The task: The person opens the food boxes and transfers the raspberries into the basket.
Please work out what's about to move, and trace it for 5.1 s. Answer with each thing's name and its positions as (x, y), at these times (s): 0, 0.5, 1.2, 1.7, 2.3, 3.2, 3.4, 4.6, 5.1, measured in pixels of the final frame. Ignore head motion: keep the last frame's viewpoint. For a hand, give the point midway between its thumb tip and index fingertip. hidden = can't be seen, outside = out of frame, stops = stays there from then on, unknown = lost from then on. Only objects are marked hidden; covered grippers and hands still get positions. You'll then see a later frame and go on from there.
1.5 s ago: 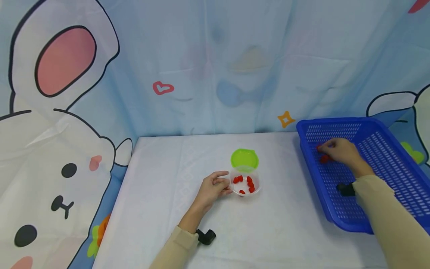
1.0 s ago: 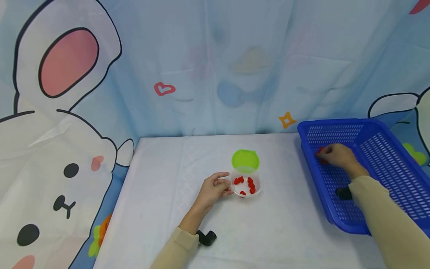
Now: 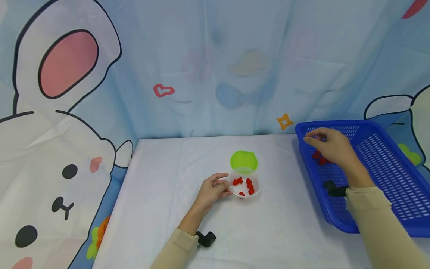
red raspberry: (240, 180) (240, 180) (240, 180) (240, 180) (240, 182) (240, 181) (242, 179) (271, 161) (316, 138)
right hand: (313, 138) (292, 146) (258, 170) (253, 177) (253, 183) (252, 182) (254, 180) (282, 161) (324, 139)

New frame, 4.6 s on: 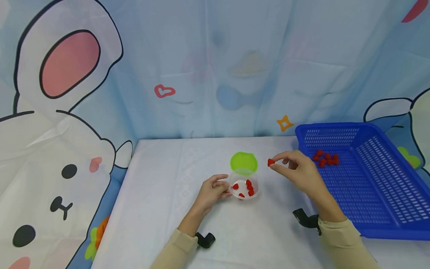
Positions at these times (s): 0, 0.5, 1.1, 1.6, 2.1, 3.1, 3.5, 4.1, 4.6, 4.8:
red raspberry: (271, 162) (316, 140) (324, 147) (320, 156) stops
right hand: (282, 163) (324, 141) (334, 146) (334, 154) (323, 141) (267, 163) (255, 174) (249, 183) stops

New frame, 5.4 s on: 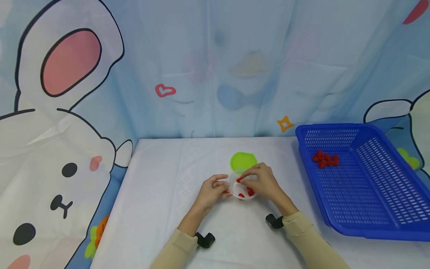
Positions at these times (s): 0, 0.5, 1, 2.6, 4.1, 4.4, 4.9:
red raspberry: (239, 180) (251, 173) (288, 155) (343, 162) stops
right hand: (252, 180) (264, 173) (300, 155) (359, 160) (276, 156) (263, 166) (253, 183)

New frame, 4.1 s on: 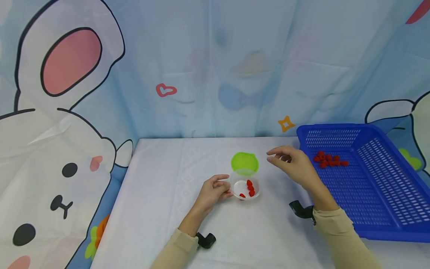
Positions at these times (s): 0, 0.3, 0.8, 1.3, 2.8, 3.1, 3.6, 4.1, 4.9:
red raspberry: (242, 195) (242, 195) (242, 195) (241, 195) (241, 184) (244, 178) (268, 165) (316, 143) (322, 160)
right hand: (278, 156) (265, 166) (254, 183) (253, 192) (253, 184) (257, 178) (280, 165) (324, 144) (330, 157)

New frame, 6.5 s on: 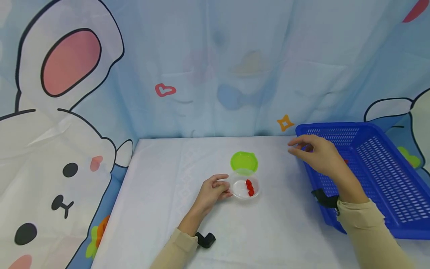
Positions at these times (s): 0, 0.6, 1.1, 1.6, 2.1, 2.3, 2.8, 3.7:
red raspberry: (251, 193) (251, 193) (251, 193) (251, 193) (247, 193) (247, 192) (242, 189) (246, 172)
right hand: (298, 147) (262, 166) (254, 183) (256, 190) (257, 190) (256, 189) (252, 186) (258, 170)

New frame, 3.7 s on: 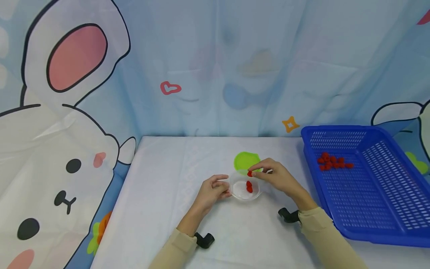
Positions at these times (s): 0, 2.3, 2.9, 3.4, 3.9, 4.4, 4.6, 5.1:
red raspberry: (250, 173) hidden (333, 174) stops

